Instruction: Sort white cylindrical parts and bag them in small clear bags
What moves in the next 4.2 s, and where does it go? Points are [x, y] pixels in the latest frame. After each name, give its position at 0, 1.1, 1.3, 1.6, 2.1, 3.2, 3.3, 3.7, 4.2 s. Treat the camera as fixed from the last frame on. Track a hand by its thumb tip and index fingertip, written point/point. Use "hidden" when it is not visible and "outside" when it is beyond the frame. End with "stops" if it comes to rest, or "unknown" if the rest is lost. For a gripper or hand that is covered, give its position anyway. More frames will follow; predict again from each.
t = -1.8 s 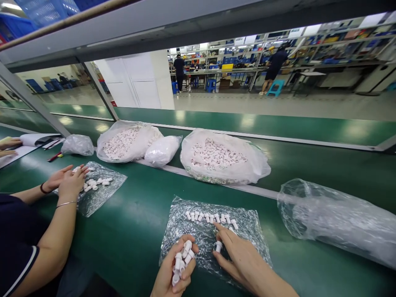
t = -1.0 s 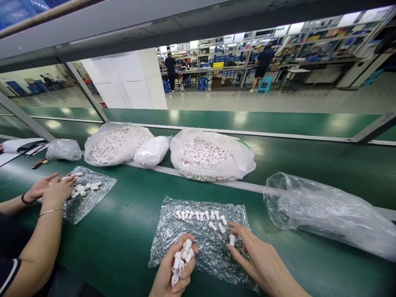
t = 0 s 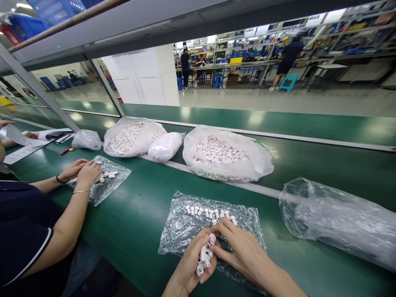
handful of white cylindrical parts: [205, 255] [203, 253] [205, 256] [206, 259] [210, 277] [206, 273] [207, 272] [205, 269] [206, 267]
left hand: [209, 231]/[219, 234] [203, 229]/[215, 240] [203, 228]/[214, 244] [204, 229]/[218, 247] [220, 257]/[229, 266] [215, 251]/[224, 261] [215, 250]/[224, 260] [214, 246]/[221, 257] [213, 244]/[222, 253]
right hand: [214, 242]/[216, 238] [212, 234]/[212, 233] [204, 256]/[208, 249] [209, 252]/[210, 249] [209, 229]/[203, 223] [202, 202]/[200, 204] [204, 204]/[205, 206] [204, 202]/[207, 203] [217, 207]/[219, 208]

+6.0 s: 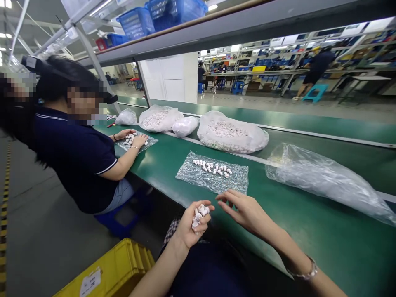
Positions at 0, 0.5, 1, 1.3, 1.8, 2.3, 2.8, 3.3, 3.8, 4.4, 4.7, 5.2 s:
handful of white cylindrical parts: [200, 216] [223, 201] [209, 166] [196, 156] hidden hidden hidden hidden hidden hidden hidden hidden
white cylindrical part: hidden hidden [224, 157] [228, 156] [232, 155] [232, 154] [231, 157] [233, 157] [237, 161] [237, 161] [237, 160] [231, 159]
left hand: [202, 202]/[209, 202] [231, 188]/[236, 196] [219, 163]/[218, 169] [200, 155]/[201, 155] [206, 159]/[206, 155] [210, 162]/[212, 160] [207, 164]/[214, 162] [205, 162]/[209, 160] [197, 155]/[200, 154] [204, 162]/[207, 162] [208, 165]/[212, 163] [207, 164]/[212, 163]
right hand: [222, 202]/[218, 201] [233, 197]/[237, 201] [225, 155]/[222, 158] [230, 155]/[226, 159] [234, 154]/[230, 158] [234, 153]/[231, 158] [231, 156]/[230, 162] [234, 155]/[232, 162] [237, 159]/[236, 165] [237, 159]/[237, 166] [237, 159]/[237, 165] [233, 157]/[232, 165]

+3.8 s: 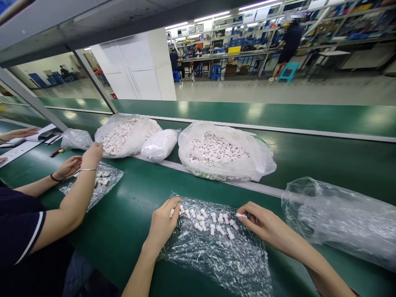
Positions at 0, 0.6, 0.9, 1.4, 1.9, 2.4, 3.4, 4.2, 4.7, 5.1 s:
handful of white cylindrical parts: hidden hidden hidden hidden hidden hidden [217, 253] [210, 256] [196, 235] [204, 232]
white cylindrical part: [241, 215] [240, 215] [240, 214] [232, 218] [233, 227] [232, 228] hidden hidden hidden hidden
left hand: [178, 207]/[181, 200] [190, 218]/[194, 213] [196, 220]/[203, 214] [195, 218]/[202, 213] [195, 218]/[200, 212] [194, 217]/[199, 212] [217, 222]/[234, 240] [218, 230]/[226, 221] [200, 214]/[209, 214] [202, 212]/[207, 208]
right hand: [241, 216]/[240, 219] [242, 216]/[241, 219] [241, 216]/[240, 219] [235, 218]/[234, 226] [234, 228]/[235, 236] [233, 229]/[233, 237] [226, 249]/[227, 248] [230, 226]/[226, 225] [235, 227]/[234, 227] [232, 236]/[228, 234]

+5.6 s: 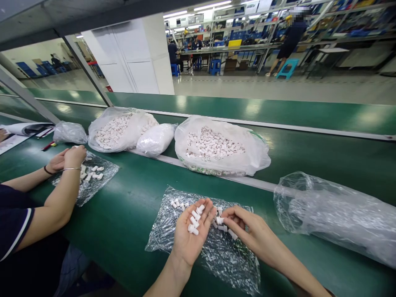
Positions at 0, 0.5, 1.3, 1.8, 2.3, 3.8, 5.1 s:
handful of white cylindrical parts: [196, 219] [206, 225] [204, 219] [211, 228] [197, 219] hidden hidden
left hand: [196, 205]/[201, 200] [203, 208]/[214, 204] [196, 204]/[212, 200] [206, 209]/[223, 208] [191, 203]/[202, 197] [187, 205]/[196, 195] [220, 125]/[219, 126]
right hand: [226, 218]/[222, 222] [215, 237]/[212, 233] [227, 219]/[224, 216] [223, 223]/[217, 218] [227, 216]/[229, 219] [217, 223]/[218, 221] [235, 197]/[234, 206]

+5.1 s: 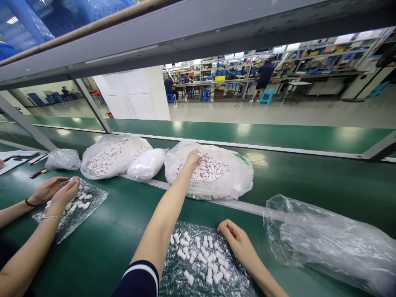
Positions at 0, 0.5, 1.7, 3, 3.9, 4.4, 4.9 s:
handful of white cylindrical parts: [199, 159] [193, 207] [178, 238] [188, 252] [185, 248] [175, 240] [183, 247]
left hand: [205, 150]/[204, 150] [197, 190]/[202, 198] [180, 217]/[187, 222] [189, 224]/[199, 253] [186, 221]/[200, 233] [178, 216]/[189, 224] [184, 220]/[195, 229]
right hand: [221, 223]/[222, 234] [218, 224]/[219, 232] [194, 238]/[195, 237] [199, 236]/[195, 231] [197, 236]/[197, 236] [200, 233]/[201, 233] [198, 237]/[197, 237]

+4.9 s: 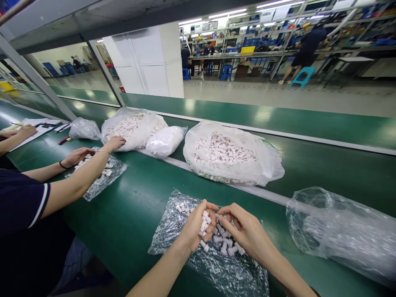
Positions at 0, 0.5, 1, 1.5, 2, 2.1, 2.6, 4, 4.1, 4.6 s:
handful of white cylindrical parts: [205, 223] [203, 223] [205, 223] [196, 215] [207, 221] [209, 225] [191, 215] [210, 218] [212, 220] [192, 208]
left hand: [207, 200]/[218, 209] [204, 198]/[215, 207] [205, 201]/[213, 207] [195, 197]/[202, 199] [206, 200]/[215, 203] [210, 203]/[219, 206] [191, 192]/[198, 194] [204, 198]/[221, 200] [205, 199]/[225, 203] [189, 191]/[200, 188]
right hand: [221, 217]/[219, 216] [222, 215]/[220, 216] [210, 232]/[210, 225] [214, 226]/[213, 220] [216, 222]/[214, 219] [215, 223]/[212, 220] [223, 211]/[225, 227] [222, 218]/[219, 215] [220, 220]/[217, 215] [223, 213]/[224, 224]

